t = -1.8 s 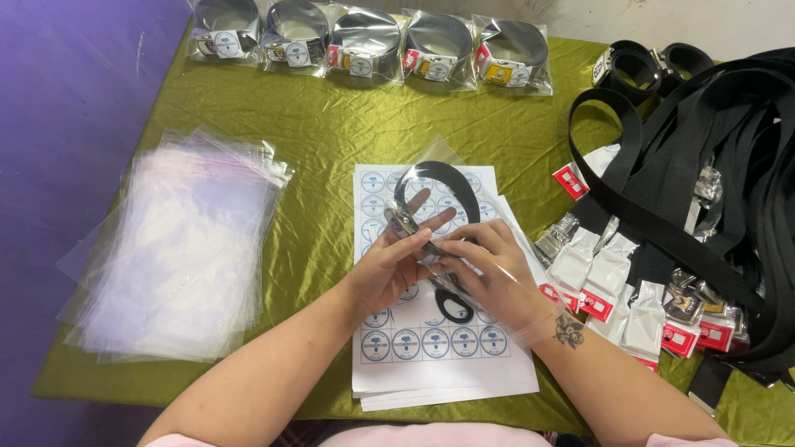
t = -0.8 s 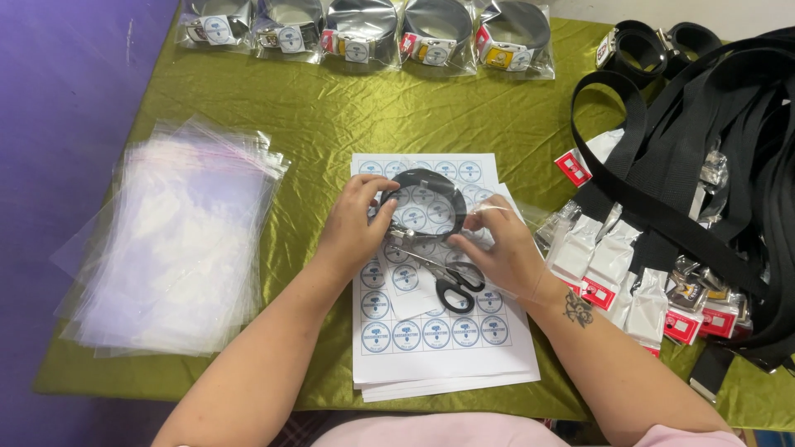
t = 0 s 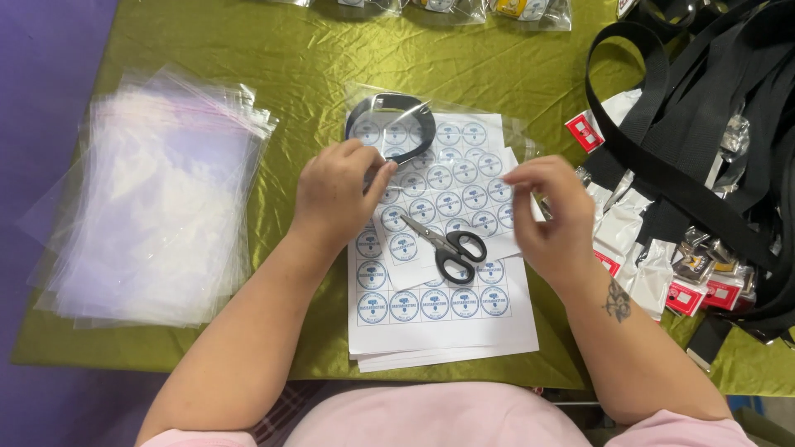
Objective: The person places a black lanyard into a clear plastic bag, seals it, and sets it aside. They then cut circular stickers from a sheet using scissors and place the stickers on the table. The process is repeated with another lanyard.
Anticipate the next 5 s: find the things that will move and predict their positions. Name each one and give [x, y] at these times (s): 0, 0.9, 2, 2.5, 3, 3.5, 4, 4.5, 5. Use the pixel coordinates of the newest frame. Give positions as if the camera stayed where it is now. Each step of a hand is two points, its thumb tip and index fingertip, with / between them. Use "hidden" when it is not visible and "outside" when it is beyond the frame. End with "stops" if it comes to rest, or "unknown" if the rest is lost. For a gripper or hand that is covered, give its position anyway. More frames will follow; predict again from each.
coiled black belt with metal buckle: [390, 129] [395, 88] [395, 88] [395, 88] hidden hidden hidden hidden hidden
clear plastic bag: [437, 139] [503, 109] stops
black-handled scissors: [445, 246] [470, 180] [502, 190] [588, 149] [538, 182] [467, 260] [468, 245] stops
partly cut sticker sheet: [441, 217] [435, 223] [448, 240] [489, 140] [380, 60] [364, 64] [368, 64] [389, 86] [391, 88]
left hand: [393, 167]/[379, 172] [396, 225]/[382, 182] [409, 192]/[421, 184] [449, 219]/[444, 176] [407, 157]/[387, 181] [388, 178]/[383, 208] [384, 178]/[387, 167] [395, 186]/[399, 200] [397, 188]/[406, 187]
right hand: [516, 181]/[502, 180] [481, 196]/[489, 172] [468, 205]/[491, 181] [534, 161]/[554, 155] [504, 202]/[507, 192] [470, 293]/[447, 280] [470, 275]/[448, 264] [475, 266]/[450, 262] [470, 267]/[454, 266]

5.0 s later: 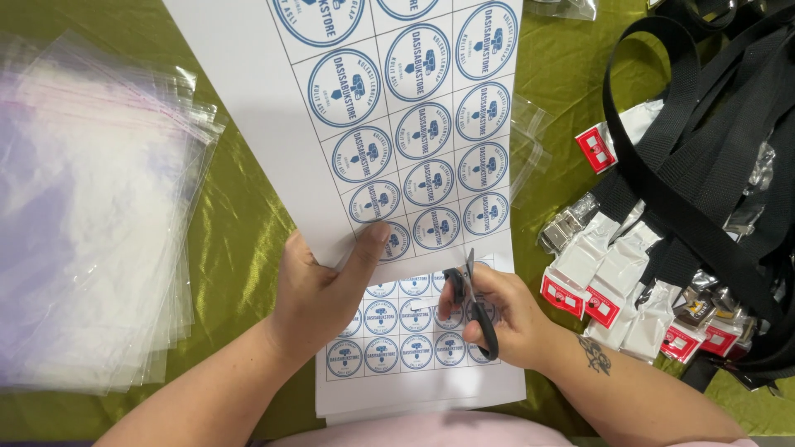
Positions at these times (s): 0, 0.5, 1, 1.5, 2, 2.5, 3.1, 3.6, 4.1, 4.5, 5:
black-handled scissors: [472, 296] [469, 290] [468, 285] [475, 294] [477, 292] [487, 297] [485, 300] [494, 298] [496, 297] [501, 295] [502, 292]
partly cut sticker sheet: [383, 124] [376, 122] [371, 124] [406, 129] [398, 131] [435, 149] [429, 147] [452, 160] [462, 172] [470, 183] [466, 186]
left hand: [382, 230]/[394, 222] [378, 229]/[387, 226] [393, 238]/[389, 212] [409, 249]/[410, 229] [409, 251]/[409, 242] [420, 264]/[422, 237] [420, 261]/[426, 239] [430, 273]/[433, 246] [436, 279]/[441, 254] [444, 282]/[451, 256] [445, 287]/[449, 259]
right hand: [469, 330]/[446, 306] [453, 315]/[453, 310] [449, 310]/[459, 307] [454, 313]/[453, 303] [455, 305]/[459, 305] [472, 316]/[456, 295] [458, 303]/[453, 291] [472, 308]/[448, 255] [466, 297]/[448, 260] [467, 290]/[451, 253] [470, 288]/[453, 259]

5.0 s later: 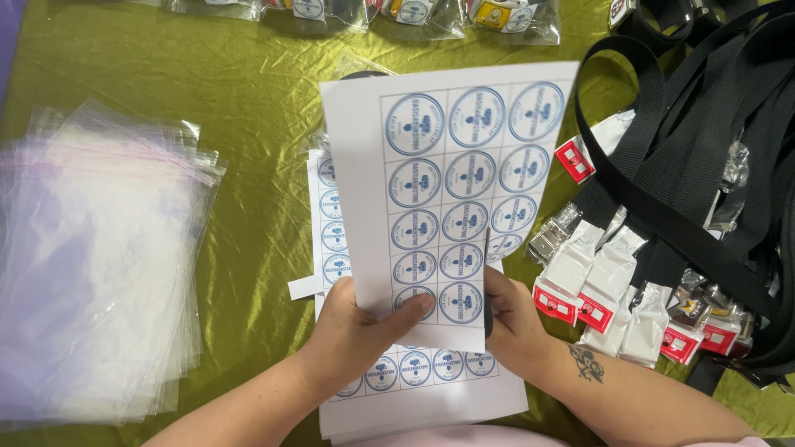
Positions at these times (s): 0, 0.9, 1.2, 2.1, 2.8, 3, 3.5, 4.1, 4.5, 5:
black-handled scissors: [487, 302] [498, 269] [482, 318] [478, 312] [488, 310] [488, 310] [491, 311] [497, 311] [508, 311] [508, 308]
partly cut sticker sheet: [441, 205] [441, 229] [415, 248] [421, 280] [425, 305] [426, 302] [429, 306] [434, 315] [441, 325] [442, 321]
left hand: [427, 300]/[432, 274] [445, 346]/[457, 295] [390, 291]/[385, 283] [405, 295]/[383, 308] [417, 305]/[406, 306] [418, 306]/[410, 301] [423, 312]/[417, 306] [432, 318]/[430, 304] [439, 328]/[435, 320] [439, 324]/[433, 318]
right hand: [455, 301]/[439, 274] [472, 303]/[458, 299] [456, 312]/[432, 282] [452, 315]/[432, 283] [452, 316]/[435, 278] [457, 311]/[438, 278] [458, 310]/[441, 282] [464, 305]/[448, 283] [466, 312]/[453, 278] [470, 301]/[456, 276]

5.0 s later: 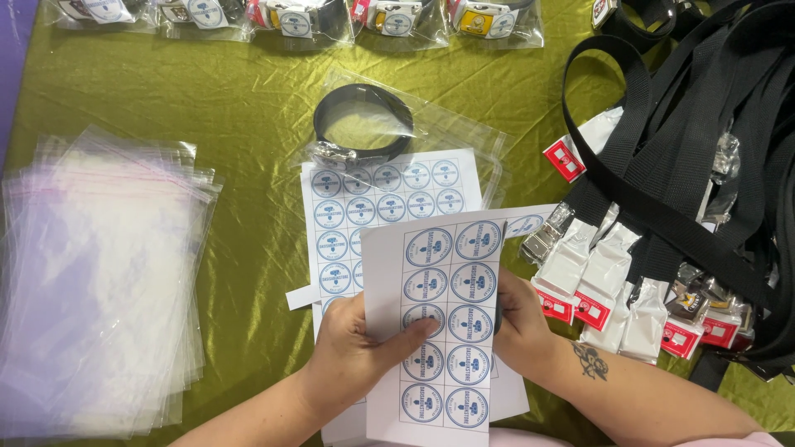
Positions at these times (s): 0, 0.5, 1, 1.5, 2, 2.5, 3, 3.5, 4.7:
black-handled scissors: [499, 308] [499, 304] [439, 325] [428, 331] [425, 326] [489, 236] [513, 232] [490, 232] [464, 226]
partly cut sticker sheet: [435, 323] [434, 327] [381, 378] [349, 398] [353, 387] [306, 419] [366, 359] [377, 317] [377, 317]
strip of five round stickers: hidden hidden [423, 265] [414, 287] [415, 287] [481, 319] [414, 265] [433, 245] [440, 229]
left hand: [429, 326]/[425, 321] [428, 330]/[427, 308] [400, 314]/[389, 259] [386, 332]/[407, 285] [385, 330]/[403, 272] [359, 289]/[370, 244] [336, 264]/[352, 243] [373, 216]/[367, 176] [328, 221]/[318, 174]
right hand: [462, 302]/[448, 278] [467, 296]/[450, 272] [424, 352]/[440, 342] [423, 349]/[439, 345] [424, 338]/[441, 341] [443, 275]/[460, 235] [479, 246]/[482, 218] [443, 243]/[468, 223] [439, 245]/[458, 215]

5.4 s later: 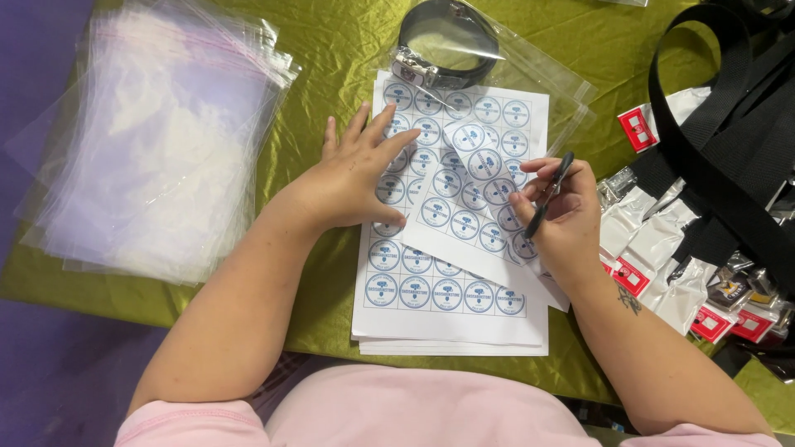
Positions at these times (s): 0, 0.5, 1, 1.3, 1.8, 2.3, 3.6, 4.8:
black-handled scissors: [548, 192] [538, 198] [536, 210] [545, 208] [557, 210] [579, 206] [531, 233] [487, 257]
strip of five round stickers: [501, 192] [486, 202] [475, 220] [476, 218] [445, 233] [455, 258] [401, 242] [368, 189]
left hand: [403, 228]/[416, 134] [428, 173]/[452, 146] [417, 116]/[422, 112] [436, 168]/[430, 129] [469, 218]/[466, 215] [457, 246]/[490, 208] [486, 247]/[475, 220] [443, 168]/[433, 178]
right hand: [510, 195]/[542, 176] [498, 208]/[524, 186] [490, 221]/[515, 196] [495, 222]/[520, 195] [521, 213]/[517, 195] [534, 205]/[539, 206] [489, 265]/[491, 257] [463, 282]/[467, 254]

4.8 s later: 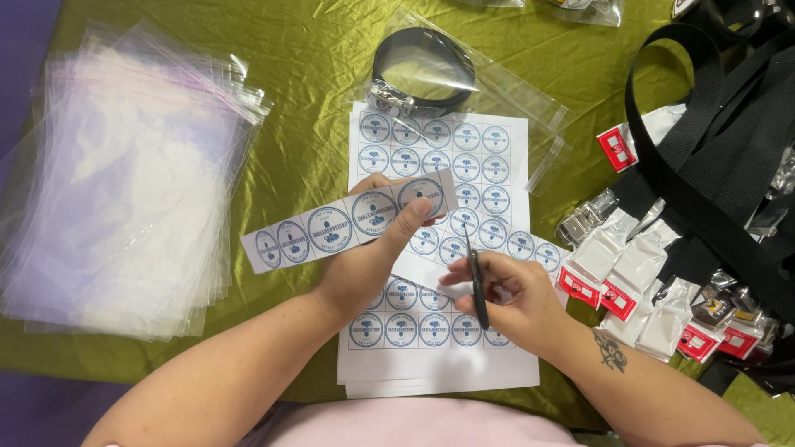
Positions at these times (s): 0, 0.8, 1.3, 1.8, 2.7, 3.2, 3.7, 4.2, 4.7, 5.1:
black-handled scissors: [476, 279] [477, 283] [476, 282] [475, 282] [472, 279] [477, 280] [477, 278] [514, 259] [530, 256] [471, 290]
strip of five round stickers: [350, 222] [362, 244] [364, 247] [363, 247] [360, 243] [368, 248] [368, 248] [378, 257] [372, 227] [373, 235]
left hand: [426, 199]/[416, 206] [455, 229]/[464, 253] [455, 222]/[453, 228] [456, 225]/[452, 230] [448, 232]/[432, 239] [455, 241]/[439, 251] [455, 240]/[435, 252] [469, 239]/[469, 241] [442, 217]/[447, 219] [436, 227]/[453, 245]
right hand: [452, 307]/[455, 276] [467, 311]/[440, 290] [467, 308]/[441, 290] [464, 308]/[439, 292] [459, 299]/[458, 305] [469, 301]/[457, 301] [466, 296]/[459, 300] [475, 273]/[481, 271] [496, 266]/[485, 266] [468, 316]/[442, 297]

